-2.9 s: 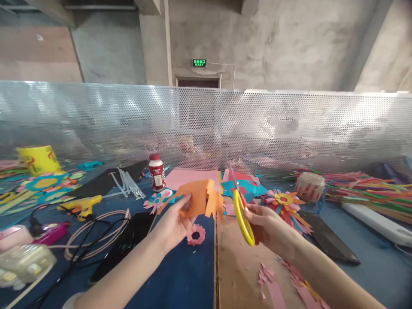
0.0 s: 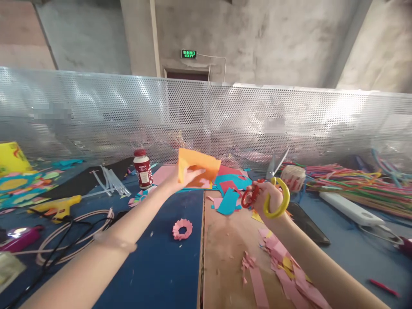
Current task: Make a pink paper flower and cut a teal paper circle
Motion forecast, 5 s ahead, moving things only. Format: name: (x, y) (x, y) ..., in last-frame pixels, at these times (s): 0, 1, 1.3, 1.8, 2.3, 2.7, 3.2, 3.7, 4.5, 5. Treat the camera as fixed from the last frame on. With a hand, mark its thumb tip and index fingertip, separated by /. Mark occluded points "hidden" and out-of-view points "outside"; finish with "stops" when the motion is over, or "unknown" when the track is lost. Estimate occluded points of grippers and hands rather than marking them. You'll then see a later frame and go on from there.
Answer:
scissors with red and yellow handles: (269, 185) (273, 197) (263, 205) (230, 223) (222, 237) (220, 242) (219, 243) (218, 245) (220, 247) (225, 235)
teal paper piece: (229, 202) (207, 192) (199, 188) (181, 175) (183, 179) (184, 184) (184, 184) (185, 185) (181, 185) (191, 179)
right hand: (257, 183)/(257, 185) (257, 193)/(258, 198) (245, 205)/(247, 204) (216, 235)/(212, 243) (212, 256)/(207, 252) (211, 263)/(205, 253) (208, 260)/(205, 260) (205, 260)/(206, 262) (211, 261)/(220, 269) (215, 243)/(219, 257)

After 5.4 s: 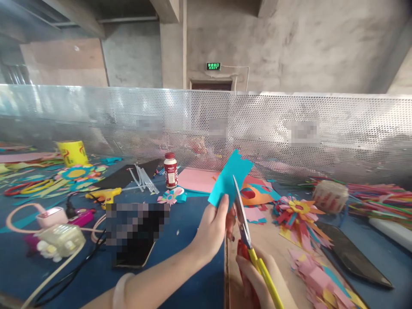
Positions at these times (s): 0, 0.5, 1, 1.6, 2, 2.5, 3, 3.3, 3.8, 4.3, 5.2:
teal paper piece: (227, 180) (230, 183) (235, 189) (225, 190) (214, 188) (219, 189) (217, 192) (216, 192) (217, 198) (213, 195) (216, 189)
left hand: (228, 196)/(232, 217) (231, 202)/(229, 228) (233, 207)/(227, 236) (226, 204)/(211, 237) (211, 194)/(199, 217) (224, 201)/(225, 219) (225, 205)/(218, 223) (223, 203)/(215, 221) (225, 211)/(216, 227) (218, 209)/(201, 222) (229, 192)/(227, 212)
right hand: (235, 253)/(236, 266) (232, 261)/(227, 252) (233, 245)/(236, 254) (244, 240)/(251, 260) (241, 247)/(248, 263) (241, 247)/(250, 263) (239, 249)/(237, 243) (237, 250)/(236, 252) (241, 244)/(238, 235) (245, 246)/(252, 259) (241, 240)/(244, 258)

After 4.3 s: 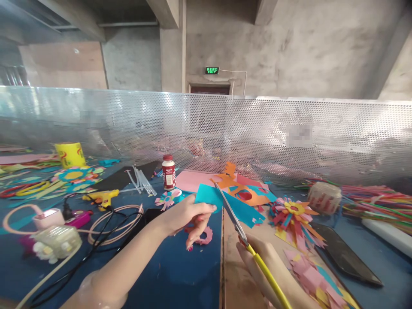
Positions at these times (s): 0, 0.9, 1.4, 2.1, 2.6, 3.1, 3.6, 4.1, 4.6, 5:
scissors with red and yellow handles: (247, 245) (248, 244) (246, 241) (248, 242) (249, 243) (255, 228) (254, 231) (253, 235) (248, 240) (241, 239)
teal paper piece: (209, 196) (212, 189) (213, 188) (216, 188) (213, 188) (232, 243) (221, 195) (203, 224) (204, 231) (207, 233)
left hand: (215, 209)/(197, 222) (225, 193)/(223, 212) (223, 197)/(216, 213) (227, 200)/(217, 216) (225, 199)/(228, 212) (232, 265)/(232, 276) (223, 199)/(220, 222) (204, 227)/(188, 237) (206, 234)/(186, 247) (209, 237)/(189, 250)
right hand: (240, 246)/(248, 258) (236, 240)/(240, 257) (235, 243)/(233, 233) (237, 236)/(242, 252) (240, 239)/(249, 258) (238, 229)/(240, 229) unknown

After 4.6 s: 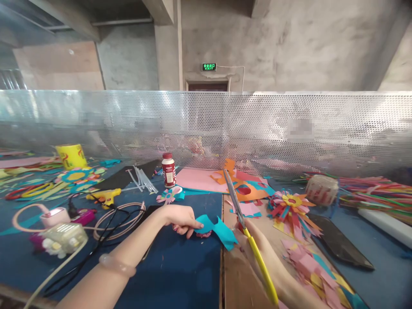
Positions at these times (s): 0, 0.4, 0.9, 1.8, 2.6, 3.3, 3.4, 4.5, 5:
scissors with red and yellow handles: (245, 230) (239, 230) (245, 236) (243, 232) (242, 238) (244, 239) (244, 239) (241, 240) (242, 241)
teal paper piece: (204, 224) (207, 226) (208, 227) (212, 184) (218, 191) (215, 189) (215, 189) (210, 192) (211, 192)
jagged teal paper offcut: (225, 233) (225, 235) (241, 229) (261, 234) stops
left hand: (206, 227)/(187, 239) (209, 229)/(190, 242) (208, 228)/(189, 239) (212, 191)/(209, 206) (217, 200)/(218, 216) (215, 196)/(213, 214) (215, 196)/(211, 214) (221, 196)/(216, 218) (222, 199)/(214, 221)
right hand: (235, 230)/(236, 237) (230, 231)/(232, 240) (248, 238)/(258, 247) (230, 232)/(229, 240) (231, 235)/(231, 241) (234, 236)/(238, 247) (234, 236)/(238, 247) (227, 247)/(229, 247) (231, 238)/(230, 244)

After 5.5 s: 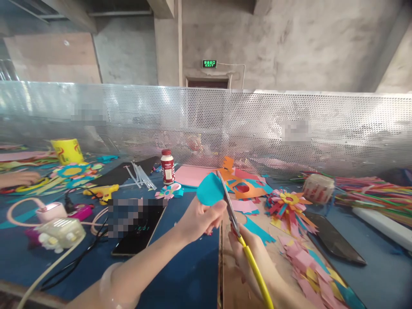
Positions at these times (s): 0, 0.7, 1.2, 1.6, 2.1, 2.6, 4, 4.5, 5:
scissors with red and yellow handles: (240, 238) (239, 236) (241, 238) (239, 237) (240, 238) (240, 237) (240, 238) (239, 240) (255, 222)
teal paper piece: (210, 190) (211, 185) (211, 185) (205, 183) (205, 186) (209, 186) (203, 186) (197, 188) (196, 186)
left hand: (226, 202)/(221, 220) (218, 189)/(214, 217) (220, 190)/(211, 211) (213, 192)/(201, 208) (214, 186)/(215, 206) (217, 187)/(215, 206) (213, 193)/(200, 209) (207, 193)/(192, 206) (207, 189)/(206, 199)
right hand: (230, 234)/(232, 246) (226, 242)/(233, 246) (230, 233)/(232, 246) (226, 240)/(229, 243) (228, 233)/(230, 244) (229, 233)/(230, 243) (230, 236)/(238, 249) (230, 241)/(238, 253) (242, 222)/(246, 224)

